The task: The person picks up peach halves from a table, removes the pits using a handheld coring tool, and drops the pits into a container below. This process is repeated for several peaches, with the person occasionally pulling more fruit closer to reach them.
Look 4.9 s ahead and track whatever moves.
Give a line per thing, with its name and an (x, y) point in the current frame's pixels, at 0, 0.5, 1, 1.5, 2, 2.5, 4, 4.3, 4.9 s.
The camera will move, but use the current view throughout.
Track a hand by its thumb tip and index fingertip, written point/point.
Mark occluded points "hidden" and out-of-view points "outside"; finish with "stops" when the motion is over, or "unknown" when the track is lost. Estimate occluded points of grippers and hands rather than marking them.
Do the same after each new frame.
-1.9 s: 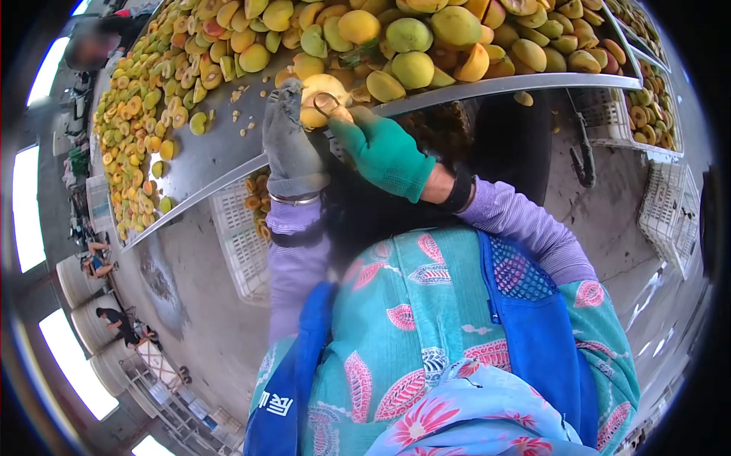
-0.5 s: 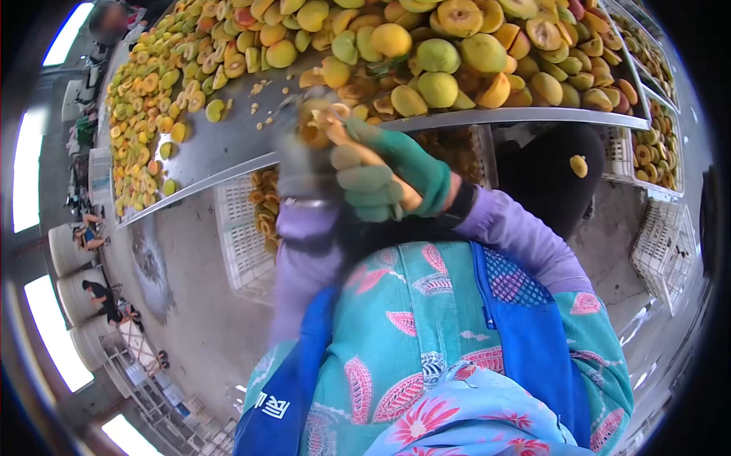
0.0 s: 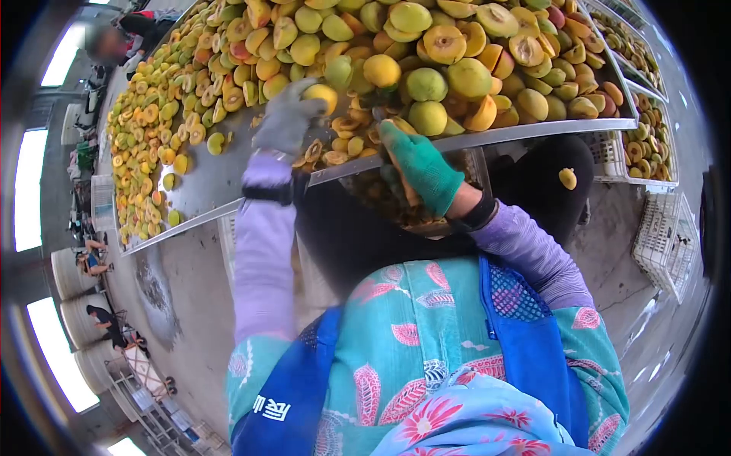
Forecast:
wooden-handled coring tool: (396, 160) (346, 148) (358, 193) (394, 200) (357, 131) (351, 159) (364, 138) (368, 137) (392, 176)
yellow peach half: (320, 99) (328, 139) (346, 136) hidden hidden hidden hidden hidden hidden
yellow-green peach half: hidden hidden hidden (328, 108) (336, 122) (342, 142) (357, 123) (360, 121) (372, 127)
left hand: (324, 102)/(319, 87) (334, 127)/(332, 113) (343, 113)/(354, 116) (256, 186)/(261, 182) (325, 120)/(323, 101) (321, 117)/(335, 112) (345, 102)/(350, 96) (334, 97)/(343, 99) (373, 114)/(376, 103)
right hand: (384, 119)/(385, 152) (340, 156)/(352, 159) (338, 156)/(335, 193) (379, 171)/(380, 202) (348, 136)/(366, 144) (340, 165)/(342, 167) (350, 144)/(361, 151) (359, 142)/(361, 145) (373, 133)/(366, 168)

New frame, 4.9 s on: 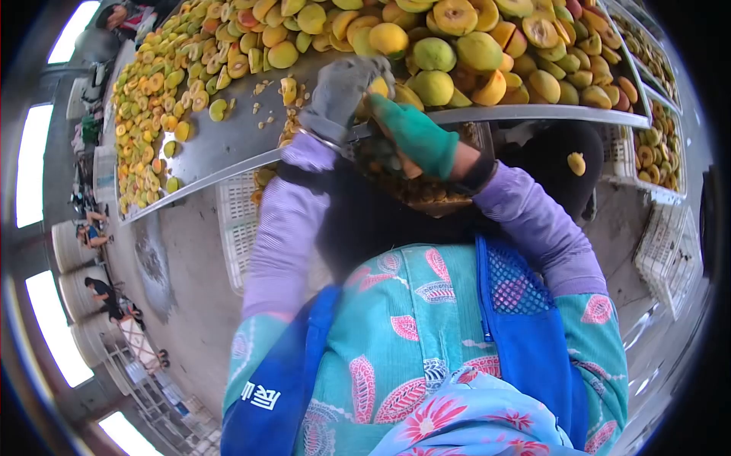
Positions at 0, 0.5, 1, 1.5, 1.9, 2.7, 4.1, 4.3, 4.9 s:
wooden-handled coring tool: (392, 139) (373, 151) (406, 129) (388, 132) (381, 131) (429, 148) (363, 123) (372, 123) (389, 154)
yellow-green peach half: (375, 91) (352, 109) (378, 90) (386, 77) (363, 77) hidden hidden hidden hidden
yellow-green peach half: (408, 97) (408, 97) (408, 97) (408, 97) (408, 97) (408, 97) (350, 106) (352, 115) (379, 98)
small yellow peach scrap: (289, 90) (289, 90) (289, 90) (289, 90) (289, 90) (306, 85) hidden hidden hidden
left hand: (377, 79)/(380, 69) (376, 95)/(388, 88) (370, 65)/(378, 66) (385, 64)/(395, 59) (365, 60)/(380, 63) (312, 88)/(304, 77) (330, 94)/(351, 86) (329, 84)/(356, 87) (364, 69)/(381, 74)
right hand: (374, 94)/(365, 129) (358, 102)/(336, 126) (376, 99)/(375, 116) (374, 88)/(365, 114) (355, 93)/(353, 125) (423, 107)/(413, 138) (356, 127)/(358, 147) (362, 119)/(366, 144) (375, 112)/(364, 145)

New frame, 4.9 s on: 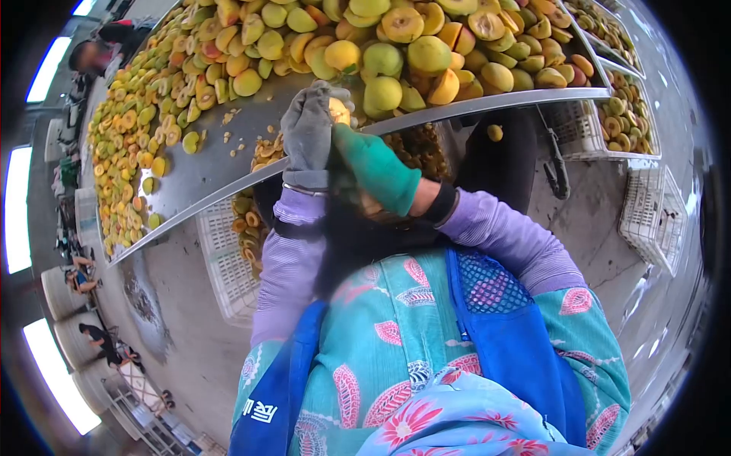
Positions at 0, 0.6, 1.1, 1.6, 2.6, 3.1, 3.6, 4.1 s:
wooden-handled coring tool: (353, 163) (325, 182) (381, 175) (316, 114) (330, 154) (360, 196) (360, 118) (331, 137)
yellow-green peach half: (338, 113) (298, 133) hidden hidden hidden hidden hidden hidden
orange-yellow peach half: (343, 56) (343, 56) (343, 56) (275, 104) (322, 115) (230, 210) hidden hidden
yellow peach half: hidden hidden hidden hidden hidden (283, 124) (303, 93) (321, 117)
left hand: (321, 87)/(338, 89) (299, 106)/(312, 103) (246, 138)/(229, 122) (255, 99)/(270, 82) (310, 90)/(325, 95) (216, 179)/(223, 171) (310, 94)/(302, 82) (290, 101)/(311, 92)
right hand: (335, 126)/(329, 158) (309, 141)/(310, 178) (362, 149)/(360, 175) (311, 120)/(328, 123) (312, 133)/(314, 170) (339, 169)/(345, 192) (348, 123)/(359, 133) (319, 144)/(336, 145)

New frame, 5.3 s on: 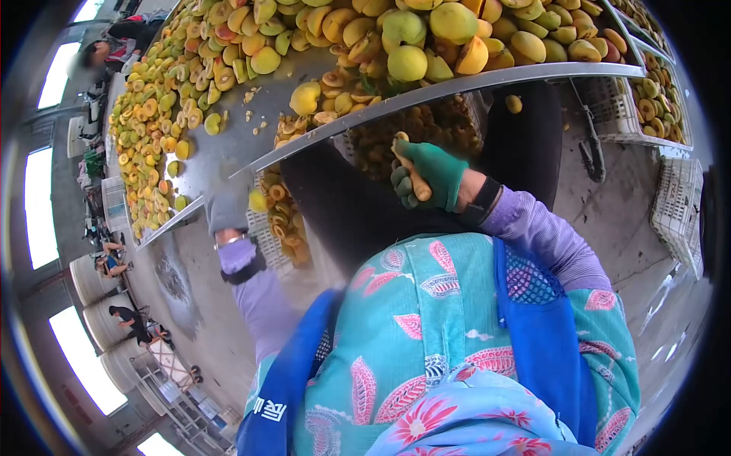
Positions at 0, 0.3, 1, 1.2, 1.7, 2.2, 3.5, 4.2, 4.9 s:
wooden-handled coring tool: (409, 166) (398, 157) (353, 122) (360, 120) (367, 142) (335, 154) (331, 117) (352, 131) (370, 142)
yellow peach half: (305, 98) (297, 90) (341, 98) (359, 98) (356, 90) (300, 101) hidden hidden hidden
red-tinged peach half: hidden hidden hidden hidden hidden hidden (312, 110) (345, 91) (330, 92)
left hand: (244, 166)/(235, 160) (314, 86)/(316, 74) (309, 72)/(335, 74) (336, 65)/(346, 61) (348, 56)/(370, 67) (287, 96)/(314, 97) (283, 89)/(304, 79) (340, 71)/(344, 69) (302, 66)/(339, 66)
right hand: (395, 135)/(393, 157) (375, 117)/(372, 148) (339, 124)/(349, 128) (348, 122)/(347, 144) (350, 103)/(341, 134) (312, 113)/(324, 149) (317, 134)/(337, 128) (335, 112)/(335, 139) (357, 97)/(348, 132)

